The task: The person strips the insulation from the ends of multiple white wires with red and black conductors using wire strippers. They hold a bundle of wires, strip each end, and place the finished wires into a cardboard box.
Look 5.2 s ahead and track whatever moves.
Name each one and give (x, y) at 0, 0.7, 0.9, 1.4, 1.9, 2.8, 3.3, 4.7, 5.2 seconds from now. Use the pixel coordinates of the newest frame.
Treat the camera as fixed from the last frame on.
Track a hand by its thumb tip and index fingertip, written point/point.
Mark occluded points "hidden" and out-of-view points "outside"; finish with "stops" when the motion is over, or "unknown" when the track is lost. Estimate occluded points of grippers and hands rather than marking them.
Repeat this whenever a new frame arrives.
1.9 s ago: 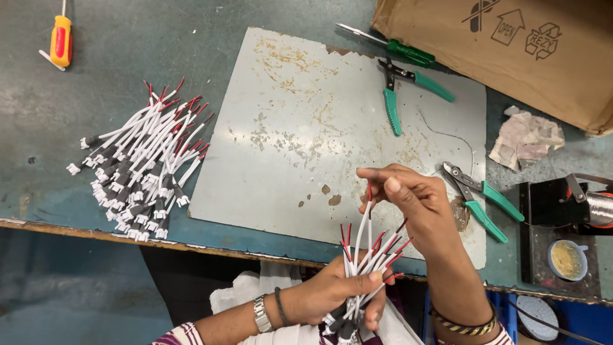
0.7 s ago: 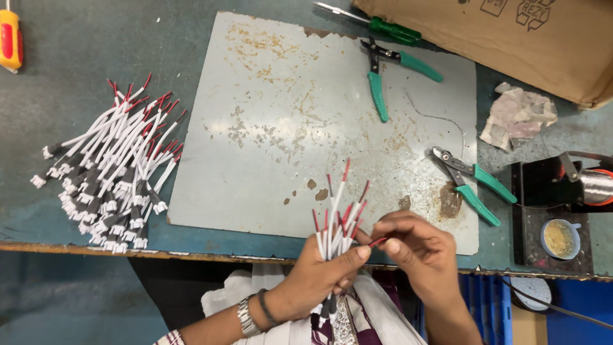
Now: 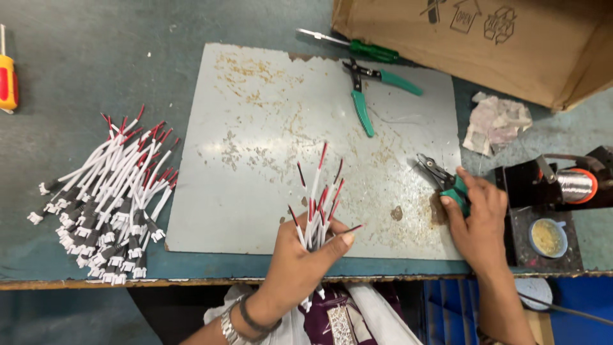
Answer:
bundle of white wires: (314, 230) (292, 231) (290, 234) (302, 227) (295, 221) (297, 221) (299, 221) (322, 245) (322, 240)
green-handled wire stripper: (450, 186) (540, 174) (549, 188) (457, 239) (347, 258) (345, 251) (343, 251) (353, 257) (349, 257)
strand of solder wire: (435, 140) (437, 144) (439, 152) stops
left hand: (348, 236)/(344, 233) (323, 242)/(321, 242) (321, 244)/(319, 246) (335, 239)/(332, 239) (331, 228)/(332, 230) (328, 226)/(329, 224) (329, 227)/(334, 226) (342, 245)/(332, 223) (335, 243)/(333, 226)
right hand: (448, 201)/(465, 172) (543, 169)/(538, 158) (540, 171)/(553, 171) (442, 244)/(450, 205) (349, 290)/(328, 220) (346, 277)/(326, 211) (340, 275)/(324, 222) (349, 282)/(345, 227) (342, 273)/(328, 230)

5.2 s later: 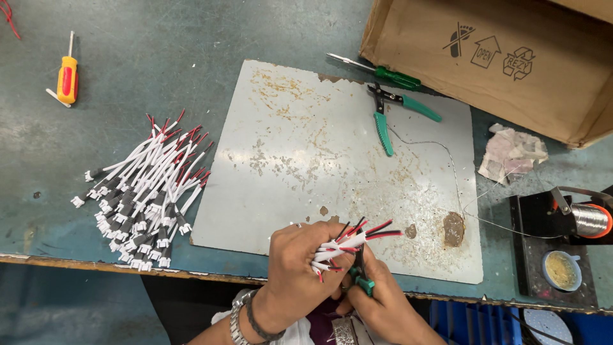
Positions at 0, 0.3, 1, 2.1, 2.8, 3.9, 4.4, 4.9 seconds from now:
bundle of white wires: (337, 249) (312, 226) (316, 230) (313, 234) (324, 232) (314, 231) (332, 224) (335, 239)
green-handled wire stripper: (359, 271) (358, 272) (372, 270) (362, 273) (368, 271) (362, 274) stops
left hand: (349, 253)/(349, 237) (342, 236)/(351, 239) (349, 240)/(347, 240) (349, 245)/(351, 245) (356, 245)/(355, 243) (352, 243)/(357, 242) (349, 235)/(345, 236) (347, 245)/(351, 239)
right hand: (350, 288)/(339, 244) (354, 305)/(339, 235) (371, 304)/(351, 255) (367, 304)/(350, 241) (365, 299)/(354, 238) (362, 306)/(344, 253) (361, 303)/(349, 242) (365, 305)/(349, 244)

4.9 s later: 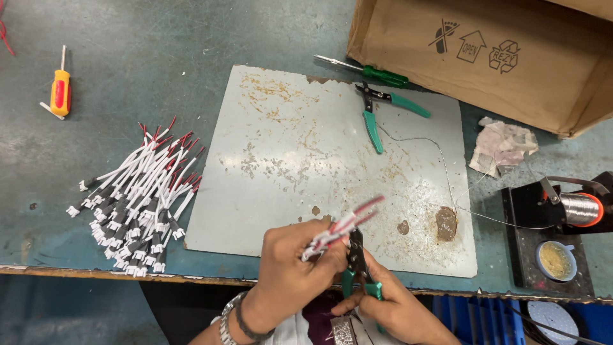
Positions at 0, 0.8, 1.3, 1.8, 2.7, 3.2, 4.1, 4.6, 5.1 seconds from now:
bundle of white wires: (328, 238) (335, 226) (334, 225) (308, 224) (106, 110) (75, 103) (48, 89) outside (110, 67)
green-handled wire stripper: (358, 269) (362, 265) (362, 265) (360, 269) (393, 245) (394, 245) (388, 249) (383, 250) (380, 253)
left hand: (340, 244)/(344, 238) (344, 239)/(342, 240) (343, 241)/(346, 239) (333, 234)/(340, 234) (108, 94)/(137, 104) (84, 82)/(102, 79) (32, 59)/(57, 61) outside (164, 36)/(170, 43)
right hand: (363, 303)/(346, 244) (362, 295)/(340, 240) (361, 293)/(339, 238) (361, 300)/(340, 266) (388, 246)/(372, 248) (387, 251)/(373, 246) (384, 246)/(368, 249) (376, 260)/(361, 250) (381, 289)/(358, 252)

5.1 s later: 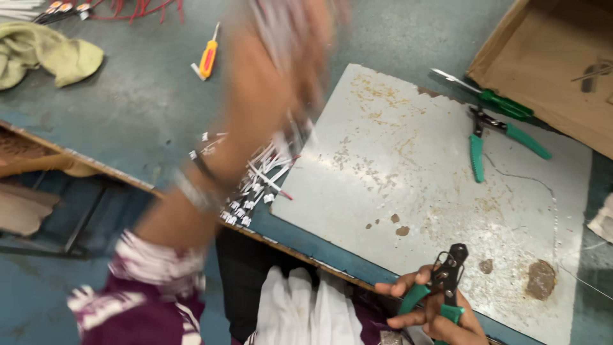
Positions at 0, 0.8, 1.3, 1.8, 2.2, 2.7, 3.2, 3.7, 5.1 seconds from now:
bundle of white wires: (283, 43) (374, 246) (370, 244) (379, 252) (385, 251) (386, 252) (387, 252) (375, 248) (359, 236)
green-handled wire stripper: (441, 286) (464, 321) (448, 313) (412, 299) (412, 301) (413, 300) (412, 301) (406, 300) (428, 280)
left hand: (336, 24)/(332, 32) (398, 262)/(400, 258) (401, 256)/(407, 255) (402, 268)/(403, 266) (407, 267)/(410, 259) (407, 268)/(412, 261) (409, 267)/(414, 261) (404, 272)/(412, 273) (361, 231)/(371, 229)
right hand: (432, 322)/(416, 276) (424, 334)/(439, 297) (423, 339)/(426, 295) (414, 342)/(407, 271) (412, 343)/(401, 261) (410, 336)/(404, 259) (409, 329)/(402, 261) (402, 328)/(393, 264) (414, 299)/(407, 267)

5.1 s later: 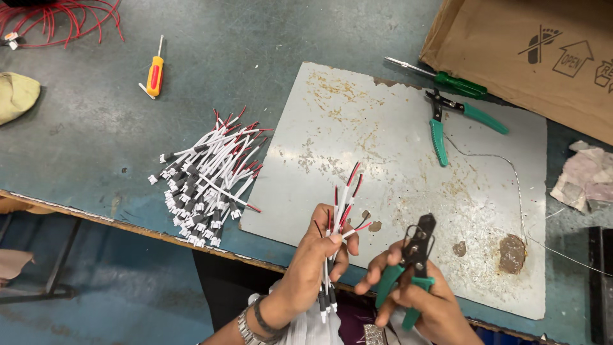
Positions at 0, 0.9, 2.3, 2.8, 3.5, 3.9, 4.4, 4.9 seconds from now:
bundle of white wires: (334, 238) (365, 234) (338, 244) (346, 242) (354, 250) (350, 248) (349, 243) (361, 249)
green-handled wire stripper: (410, 268) (428, 262) (416, 280) (390, 286) stops
left hand: (336, 232)/(346, 228) (360, 246)/(366, 242) (372, 256)/(374, 252) (375, 259)/(379, 254) (380, 258)/(378, 255) (381, 260)/(385, 256) (378, 250)/(382, 244) (384, 253)/(380, 256)
right hand: (399, 290)/(389, 259) (382, 263)/(407, 250) (397, 300)/(398, 262) (389, 324)/(374, 248) (381, 309)/(381, 246) (378, 306)/(363, 264) (385, 324)/(367, 284) (384, 320)/(373, 252)

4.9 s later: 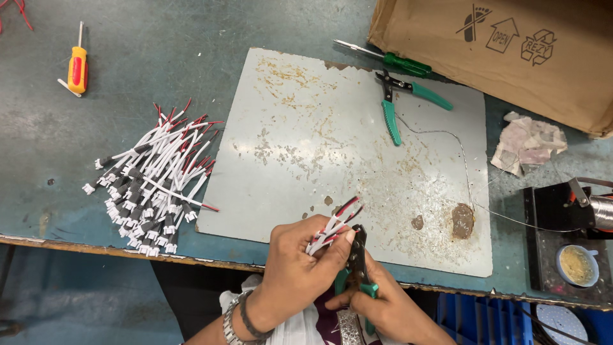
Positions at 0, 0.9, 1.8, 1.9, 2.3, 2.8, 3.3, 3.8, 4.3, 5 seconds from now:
bundle of white wires: (326, 235) (332, 244) (311, 224) (310, 215) (274, 209) (257, 212) (144, 225) (29, 252) (140, 255) hidden
green-handled wire stripper: (356, 269) (358, 268) (358, 270) (360, 266) (362, 232) (326, 187) (240, 127) (225, 107) (290, 111) (370, 153)
single white wire with connector: hidden hidden hidden hidden hidden hidden (199, 190) (222, 187) (201, 168) (201, 168)
left hand: (349, 236)/(345, 239) (347, 244)/(345, 238) (333, 224)/(335, 216) (323, 218)/(325, 205) (284, 201)/(294, 209) (267, 210)/(274, 209) (107, 216)/(125, 205) outside/(31, 235) (142, 255)/(160, 249) (322, 272)/(330, 264)
right hand: (356, 300)/(341, 236) (355, 287)/(341, 234) (358, 298)/(338, 262) (359, 295)/(340, 258) (340, 247)/(339, 225) (287, 205)/(302, 189) (219, 144)/(230, 125) (215, 134)/(216, 111) (272, 95)/(271, 93) (366, 163)/(364, 157)

